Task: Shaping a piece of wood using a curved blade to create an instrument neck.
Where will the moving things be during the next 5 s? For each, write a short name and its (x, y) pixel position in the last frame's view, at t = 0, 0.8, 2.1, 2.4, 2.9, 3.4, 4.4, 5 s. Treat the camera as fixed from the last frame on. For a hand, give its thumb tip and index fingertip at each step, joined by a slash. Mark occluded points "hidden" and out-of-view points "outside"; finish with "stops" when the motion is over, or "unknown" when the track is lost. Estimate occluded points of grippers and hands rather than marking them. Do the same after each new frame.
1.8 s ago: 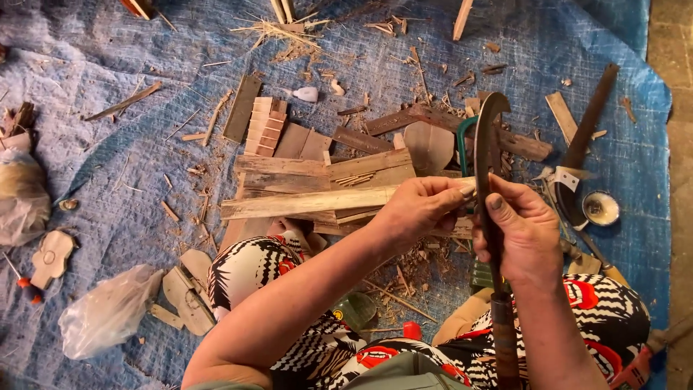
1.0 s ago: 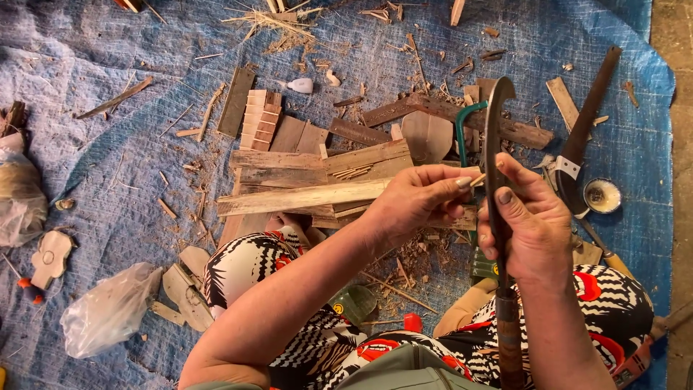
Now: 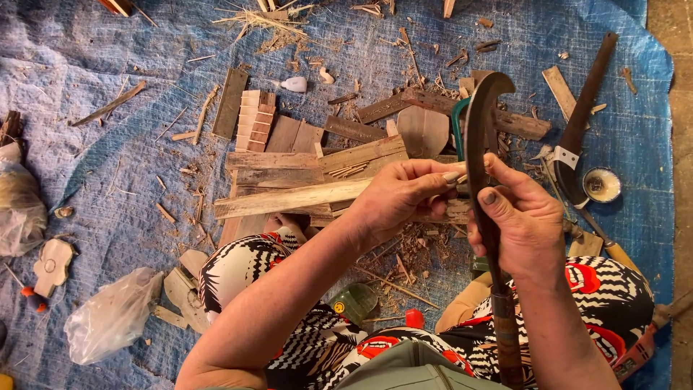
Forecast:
curved sickle-like knife with wooden handle: (482, 214) (481, 216) (500, 218) (479, 222) (490, 221) (480, 221) (478, 220) (473, 219)
small thin wooden stick: (462, 179) (461, 182) (475, 180) (467, 181) (455, 160) (454, 176) (459, 183) (453, 182)
left hand: (448, 180)/(459, 178) (449, 185)/(455, 184) (458, 199)/(473, 186) (464, 202)/(462, 203) (466, 174)/(463, 166) (450, 182)/(465, 160) (447, 183)/(455, 178) (441, 181)/(452, 177)
right hand: (487, 196)/(486, 161) (486, 197)/(485, 162) (512, 186)/(502, 162) (493, 198)/(478, 169) (500, 193)/(468, 184) (492, 191)/(474, 168) (481, 194)/(483, 164) (474, 193)/(474, 165)

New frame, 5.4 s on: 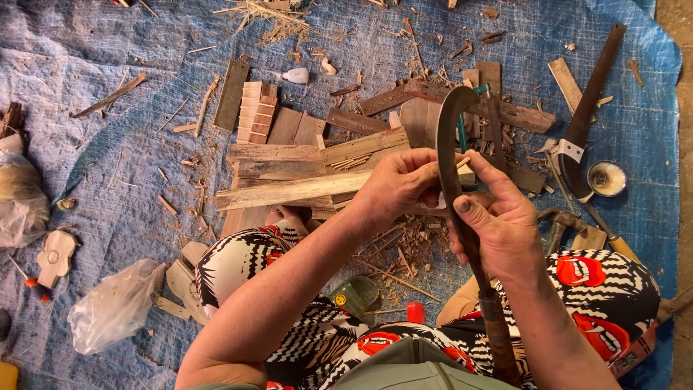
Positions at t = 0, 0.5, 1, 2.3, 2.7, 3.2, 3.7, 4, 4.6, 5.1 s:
curved sickle-like knife with wooden handle: (459, 219) (476, 214) (548, 196) (497, 205) (491, 208) (502, 208) (455, 191) (441, 197) (441, 204) (444, 204)
small thin wooden stick: hidden hidden hidden hidden hidden (405, 103) (417, 140) (420, 150) hidden hidden
left hand: (445, 165)/(453, 165) (444, 170)/(455, 161) (353, 131)/(357, 129) (339, 171)/(341, 169) (356, 168)/(347, 165) (409, 116)/(411, 123) (424, 143)/(425, 142) (419, 152)/(428, 145) (421, 151)/(425, 147) (424, 155)/(426, 152)
right hand: (460, 201)/(468, 159) (479, 190)/(481, 159) (561, 188)/(550, 164) (502, 189)/(499, 176) (496, 186)/(491, 175) (510, 180)/(489, 158) (466, 182)/(453, 128) (452, 188)/(443, 137) (450, 199)/(442, 142) (452, 196)/(443, 142)

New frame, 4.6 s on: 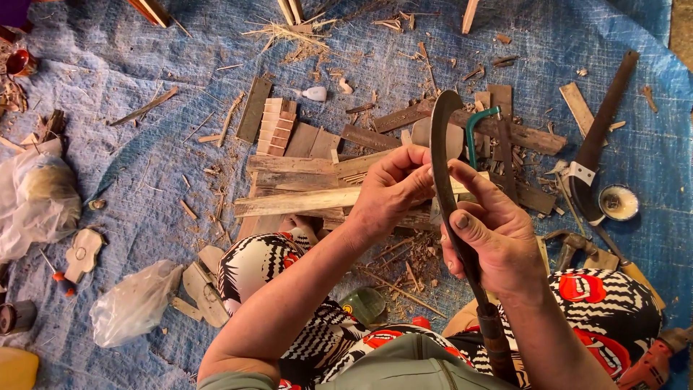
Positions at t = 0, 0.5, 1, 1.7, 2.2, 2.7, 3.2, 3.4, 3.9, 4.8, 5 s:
left hand: (433, 173)/(438, 168) (436, 176)/(439, 173) (448, 178)/(444, 171) (447, 173)/(450, 172) (445, 174)/(447, 175) (456, 188)/(454, 189) (445, 175)/(450, 184) (449, 179)/(451, 185) (454, 190)/(455, 198) (446, 180)/(451, 194) (453, 185)/(455, 197)
right hand: (460, 221)/(454, 164) (463, 218)/(456, 164) (466, 206)/(461, 174) (472, 197)/(463, 168) (466, 207)/(460, 168) (474, 206)/(466, 183) (465, 205)/(456, 178) (469, 206)/(461, 180) (472, 205)/(465, 190) (469, 204)/(461, 185) (475, 202)/(465, 187)

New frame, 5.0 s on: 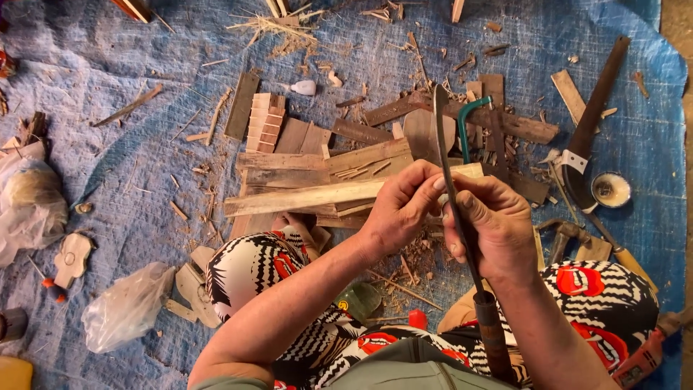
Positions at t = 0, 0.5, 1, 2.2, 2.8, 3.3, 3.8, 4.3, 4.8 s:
curved sickle-like knife with wooden handle: (456, 217) (491, 212) (496, 214) (463, 222) (437, 232) stops
small thin wooden stick: (443, 198) (466, 183) (447, 166) (436, 164) (441, 175) (438, 178) stops
left hand: (447, 178)/(449, 189) (447, 176)/(464, 179) (441, 177)/(451, 142) (425, 157)/(435, 146) (433, 167)/(444, 154) (432, 168)/(446, 155) (430, 168)/(442, 155) (432, 176)/(437, 157) (433, 179)/(440, 158)
right hand: (469, 194)/(459, 179) (495, 171)/(477, 170) (515, 192)/(479, 154) (477, 222)/(453, 172) (445, 247)/(449, 180) (441, 248)/(443, 183) (438, 248)/(441, 184) (435, 245)/(436, 189) (437, 244)/(439, 191)

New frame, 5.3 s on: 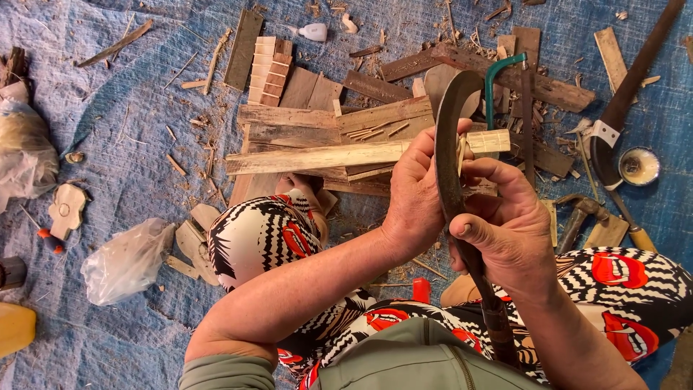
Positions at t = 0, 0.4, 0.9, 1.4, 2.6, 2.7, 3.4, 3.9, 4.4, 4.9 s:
curved sickle-like knife with wooden handle: (453, 208) (453, 209) (456, 212) (545, 204) (527, 204) (527, 204) (530, 204) (536, 205) (539, 199) (541, 200)
small thin wooden stick: (461, 153) (462, 156) (463, 152) (485, 147) (501, 161) (501, 161) (508, 165) (512, 172) (518, 163) (508, 167)
left hand: (462, 154)/(468, 126) (457, 151)/(468, 129) (457, 138)/(472, 123) (486, 171)/(482, 118) (488, 171)/(493, 155) (487, 171)/(494, 156) (481, 176)/(497, 164) (481, 187)/(500, 172) (494, 175)/(505, 161) (481, 161)/(488, 170)
right hand: (461, 227)/(465, 167) (462, 229)/(467, 170) (468, 229)/(465, 162) (581, 210)/(524, 144) (555, 208)/(516, 163) (554, 209)/(519, 165) (562, 214)/(527, 179) (570, 213)/(530, 187) (575, 199)/(541, 175) (577, 205)/(530, 168)

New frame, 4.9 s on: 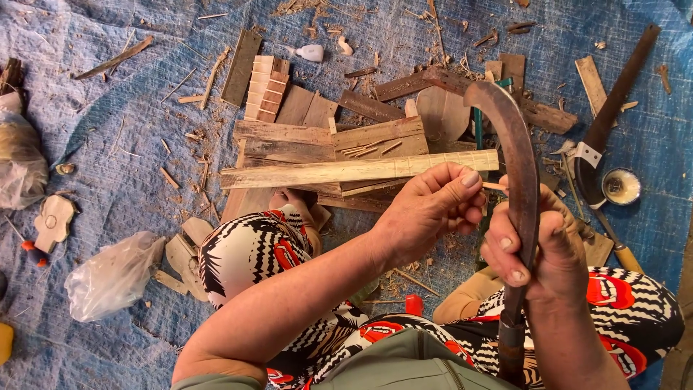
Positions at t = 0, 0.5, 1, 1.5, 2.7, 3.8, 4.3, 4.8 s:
curved sickle-like knife with wooden handle: (524, 217) (523, 220) (527, 221) (523, 220) (497, 220) (486, 241) (461, 240) (463, 236)
small thin wooden stick: (494, 186) (492, 198) (493, 200) (490, 195) (466, 173) (467, 167) (473, 182) (474, 180)
left hand: (470, 180)/(476, 188) (470, 186)/(477, 191) (470, 188)/(472, 193) (467, 186)/(477, 190) (466, 181)/(473, 153) (462, 180)/(472, 135) (465, 180)/(477, 156) (466, 180)/(480, 157)
right hand: (557, 221)/(514, 187) (551, 256)/(510, 201) (558, 246)/(508, 200) (553, 248)/(509, 197) (509, 230)/(495, 189) (501, 271)/(493, 193) (470, 287)/(480, 204) (469, 279)/(479, 199)

